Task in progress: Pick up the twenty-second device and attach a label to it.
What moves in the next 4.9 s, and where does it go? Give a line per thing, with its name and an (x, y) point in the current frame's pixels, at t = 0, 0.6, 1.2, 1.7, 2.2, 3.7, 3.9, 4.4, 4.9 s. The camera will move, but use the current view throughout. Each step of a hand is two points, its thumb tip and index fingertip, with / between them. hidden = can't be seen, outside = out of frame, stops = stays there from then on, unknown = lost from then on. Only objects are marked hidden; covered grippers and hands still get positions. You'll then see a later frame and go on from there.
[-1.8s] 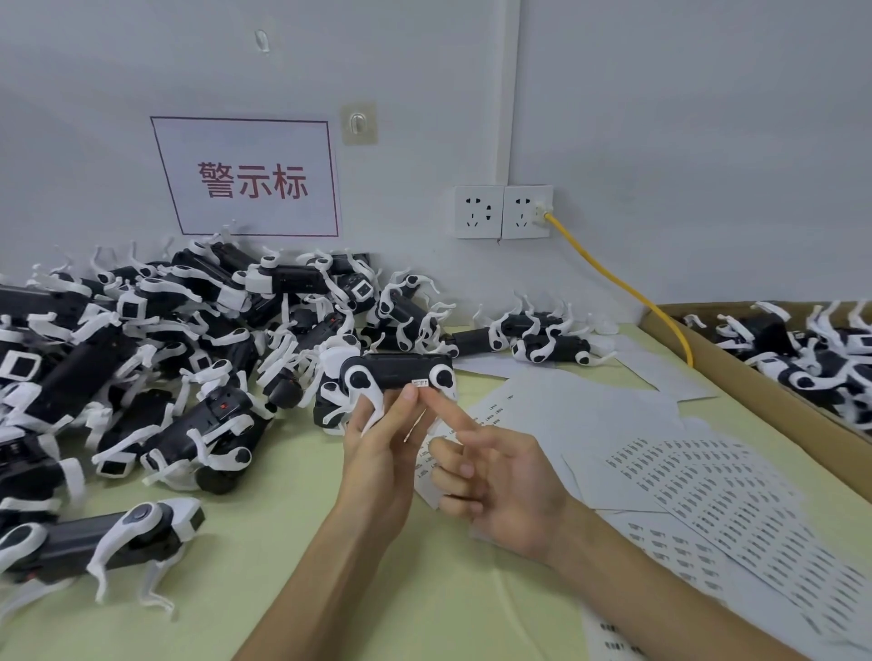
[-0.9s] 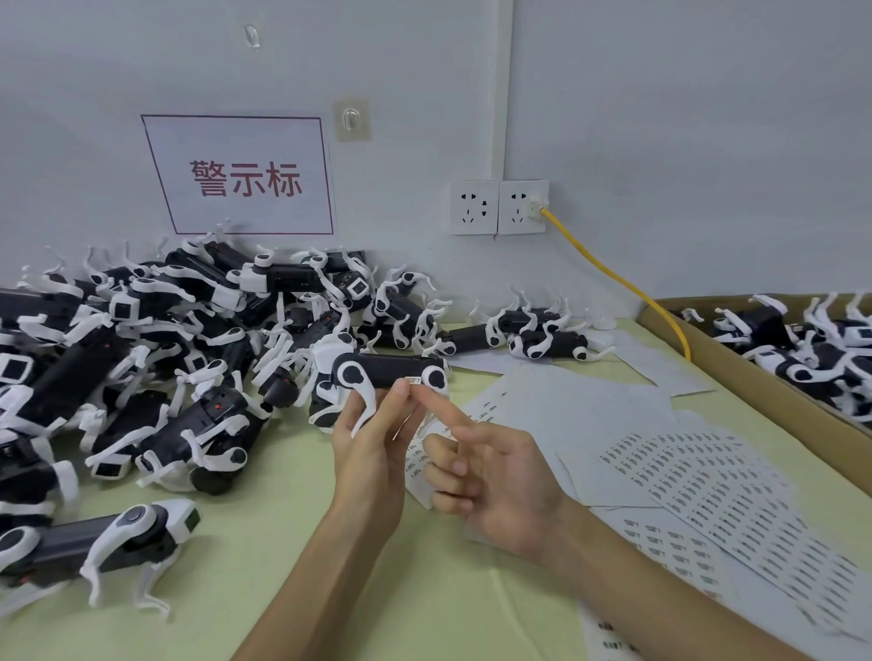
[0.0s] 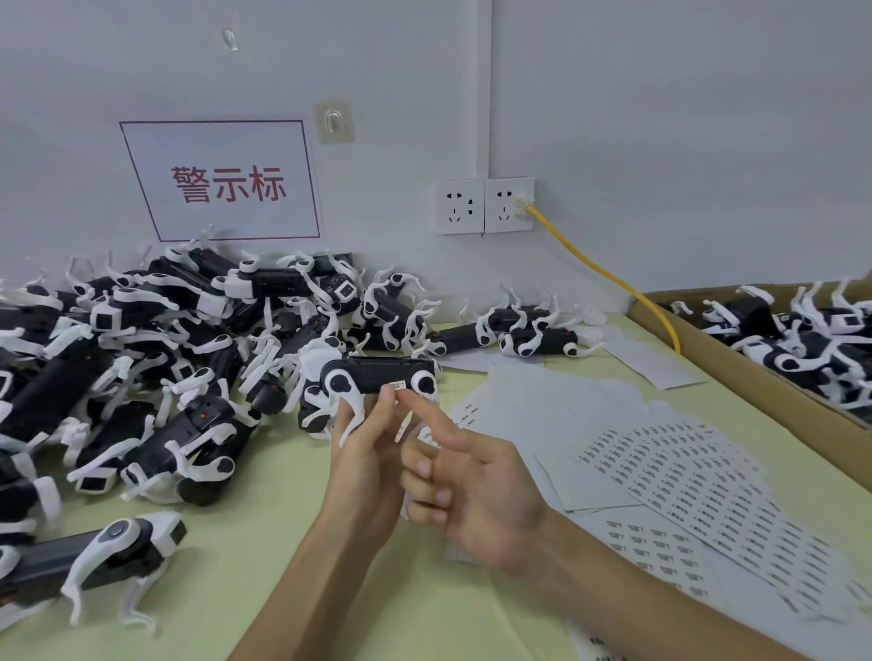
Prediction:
black and white robot dog toy: (372, 376) (361, 379) (355, 384) (346, 385) (341, 380) (401, 384) (415, 393) (842, 277) hidden
tiny white label sticker: (398, 386) (395, 388) (389, 390) (377, 389) (369, 382) hidden (425, 399) hidden hidden
left hand: (397, 381)/(396, 387) (392, 383)/(375, 402) (381, 386)/(365, 407) (369, 385)/(363, 411) (367, 377)/(360, 399) (414, 404)/(425, 394) (417, 407)/(433, 404) (423, 413)/(450, 412) (371, 429)/(336, 382)
right hand: (422, 434)/(387, 392) (417, 433)/(380, 395) (415, 434)/(374, 400) (423, 433)/(371, 408) (475, 395)/(431, 392) (418, 433)/(435, 393) (431, 413)/(444, 405) (699, 325)/(647, 314) (529, 362)/(511, 370)

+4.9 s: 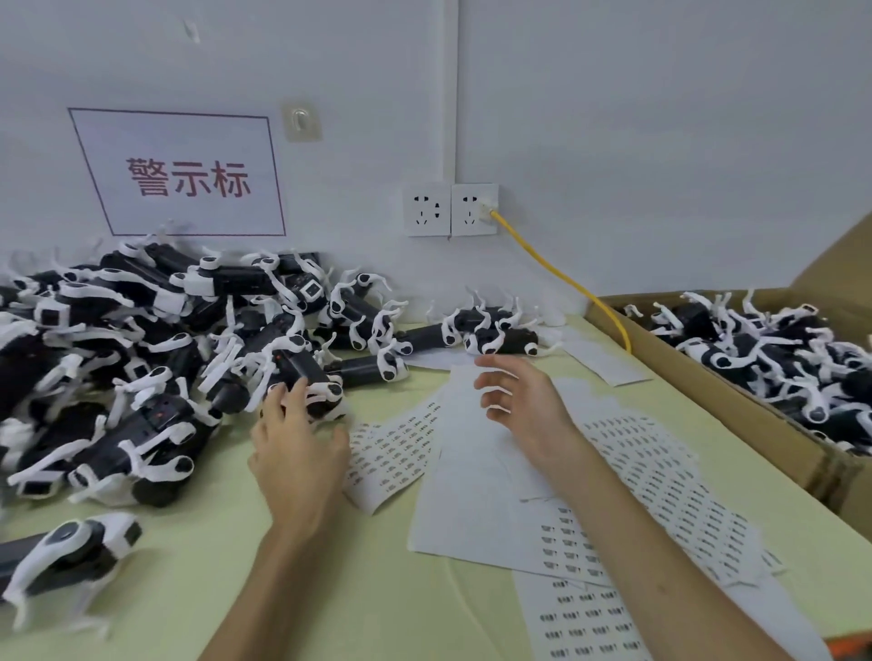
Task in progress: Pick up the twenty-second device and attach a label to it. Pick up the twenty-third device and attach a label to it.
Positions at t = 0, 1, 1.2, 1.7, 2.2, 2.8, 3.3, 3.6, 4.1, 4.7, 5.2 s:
black and white robot dog toy: (304, 376) (341, 384) (392, 383) (398, 388) (391, 387) (382, 389) (410, 407) (412, 407) (411, 408) (426, 416) (415, 407)
left hand: (336, 426)/(301, 380) (323, 394)/(346, 390) (342, 391)/(369, 391) (367, 423)/(364, 423) (362, 411)/(383, 407) (378, 389)/(404, 389) (414, 409)/(434, 411) (416, 412)/(435, 408) (414, 408)/(432, 403) (427, 419)/(447, 419) (404, 400)/(433, 403)
right hand: (489, 360)/(473, 367) (479, 371)/(463, 379) (477, 374)/(462, 379) (426, 420)/(426, 349) (418, 410)/(416, 364) (398, 417)/(403, 393) (415, 399)/(419, 395) (418, 394)/(418, 391) (416, 393)/(416, 392) (421, 385)/(434, 406) (427, 395)/(418, 398)

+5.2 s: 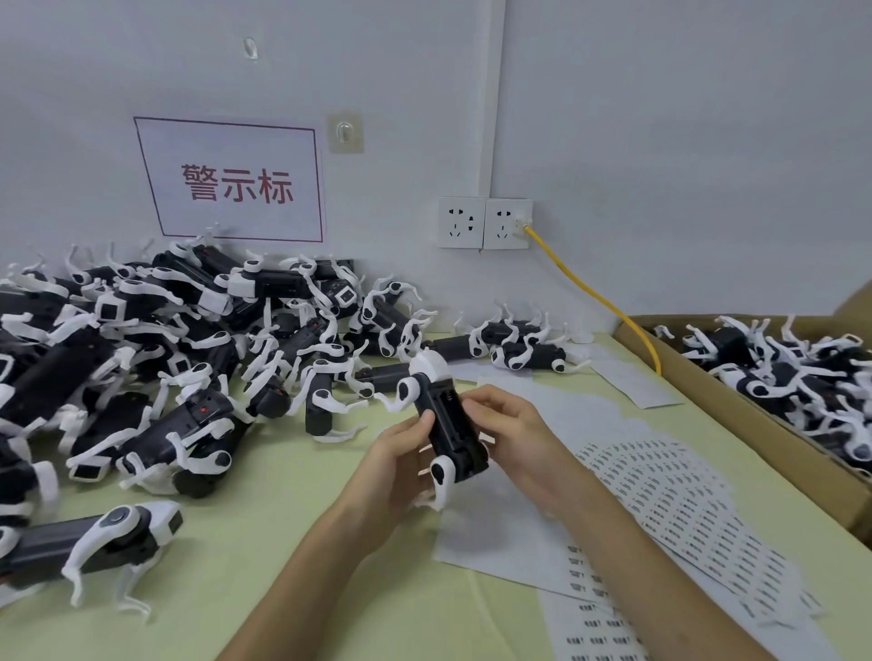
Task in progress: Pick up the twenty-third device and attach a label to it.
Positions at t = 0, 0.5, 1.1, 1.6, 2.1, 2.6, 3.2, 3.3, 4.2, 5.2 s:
black and white robot dog toy: (448, 418) (422, 404) (320, 395) (353, 389) (362, 390) (357, 392) (366, 392) (368, 394) (375, 395) (379, 397)
small sheet of printed labels: (426, 468) (426, 468) (426, 468) (401, 473) (403, 468) (402, 468) (407, 471) (407, 472) (409, 465) (413, 459)
left hand: (436, 410)/(462, 415) (405, 390)/(448, 401) (310, 379)/(338, 381) (341, 377)/(384, 386) (353, 374)/(396, 388) (345, 374)/(387, 384) (360, 375)/(395, 390) (362, 373)/(393, 387) (366, 378)/(398, 389) (370, 379)/(403, 391)
right hand: (459, 407)/(450, 409) (453, 418)/(431, 396) (466, 422)/(459, 397) (391, 501)/(399, 460) (413, 492)/(408, 472) (414, 484)/(405, 479) (414, 475)/(409, 481) (415, 475)/(413, 481) (417, 472)/(411, 478) (421, 464)/(424, 477)

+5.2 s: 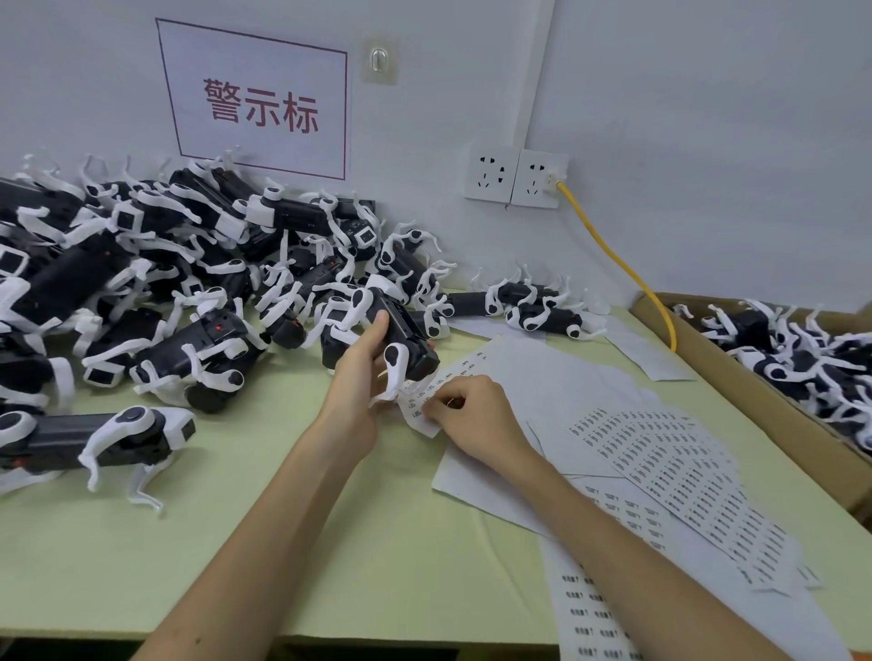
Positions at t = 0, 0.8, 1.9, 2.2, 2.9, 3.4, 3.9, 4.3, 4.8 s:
black and white robot dog toy: (396, 334) (425, 338) (398, 344) (386, 339) (409, 351) (408, 347) (382, 321) (380, 321) (374, 320)
small sheet of printed labels: (428, 395) (445, 398) (436, 407) (436, 398) (432, 415) stops
left hand: (390, 313)/(420, 331) (415, 316)/(446, 335) (394, 323)/(427, 351) (383, 320)/(421, 349) (405, 327)/(421, 340) (402, 325)/(421, 345) (372, 305)/(406, 324) (371, 308)/(406, 314) (360, 304)/(395, 316)
right hand: (431, 406)/(432, 420) (437, 393)/(444, 413) (437, 394)/(429, 402) (428, 407)/(422, 406) (428, 412)/(428, 421) (434, 398)/(433, 410) (428, 375)/(437, 387) (429, 375)/(441, 385) (443, 366)/(441, 386)

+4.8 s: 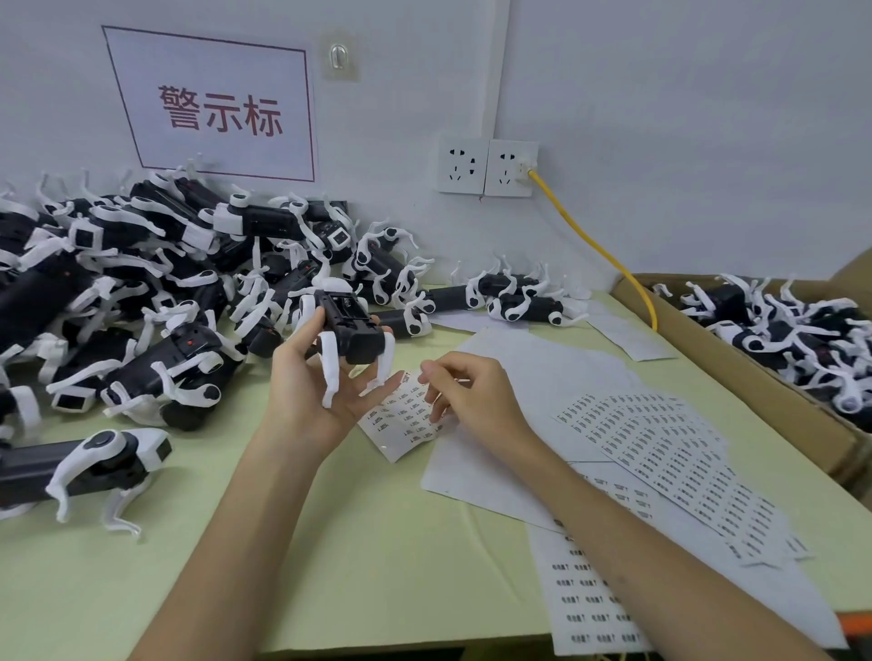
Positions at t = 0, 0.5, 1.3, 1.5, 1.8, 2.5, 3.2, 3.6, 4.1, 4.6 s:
black and white robot dog toy: (349, 323) (364, 320) (354, 320) (357, 325) (361, 317) (367, 317) (365, 319) (360, 320) (341, 321) (376, 322)
tiny white label sticker: hidden (412, 373) (444, 317) (409, 319) (385, 333) (394, 326) (392, 329) (388, 330) hidden hidden
left hand: (333, 307)/(371, 317) (349, 305)/(390, 326) (367, 316)/(391, 319) (371, 324)/(375, 316) (372, 321)/(384, 320) (391, 333)/(401, 330) (396, 333)/(397, 336) (387, 336)/(385, 336) (364, 328)/(365, 332) (388, 328)/(398, 344)
right hand: (424, 364)/(423, 384) (411, 376)/(415, 386) (453, 331)/(441, 323) (434, 353)/(403, 327) (406, 382)/(378, 341) (416, 371)/(387, 331) (411, 374)/(383, 335) (410, 377)/(378, 338) (430, 360)/(390, 343) (445, 344)/(432, 327)

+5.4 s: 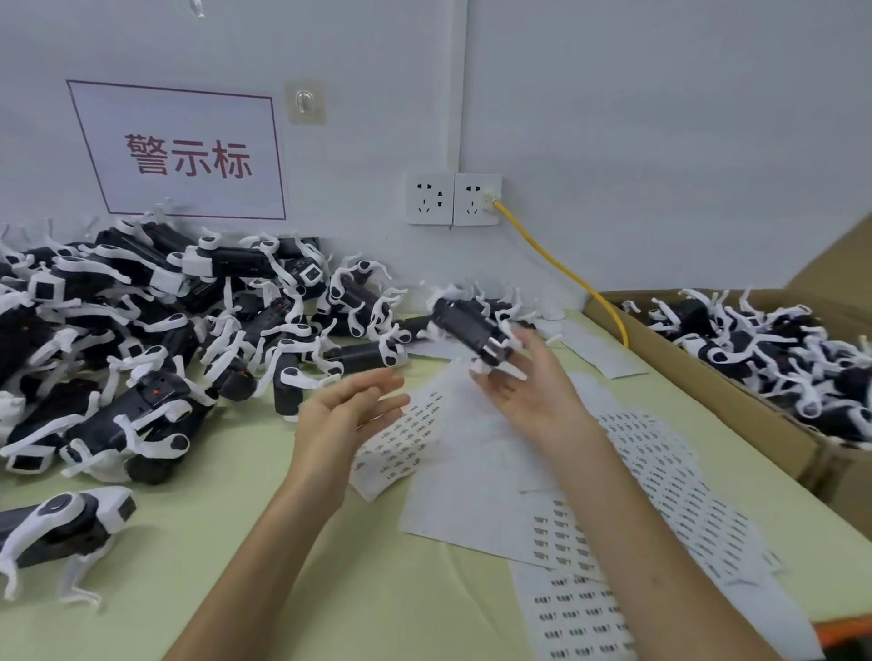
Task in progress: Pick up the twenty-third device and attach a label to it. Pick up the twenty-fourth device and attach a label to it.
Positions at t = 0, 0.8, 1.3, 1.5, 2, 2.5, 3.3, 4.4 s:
black and white robot dog toy: (289, 383) (287, 368) (319, 363) (346, 337) (466, 349) (416, 368) (426, 391) (299, 366)
left hand: (371, 397)/(391, 377) (334, 399)/(307, 369) (275, 392)/(292, 388) (308, 377)/(320, 382) (371, 393)/(380, 363) (409, 380)/(426, 393) (424, 401)/(434, 392) (289, 348)/(314, 357)
right hand: (506, 320)/(489, 341) (542, 331)/(524, 331) (479, 351)/(464, 360) (431, 365)/(419, 370) (439, 347)/(429, 352) (398, 402)/(416, 390) (421, 366)/(418, 391) (369, 493)/(366, 431)

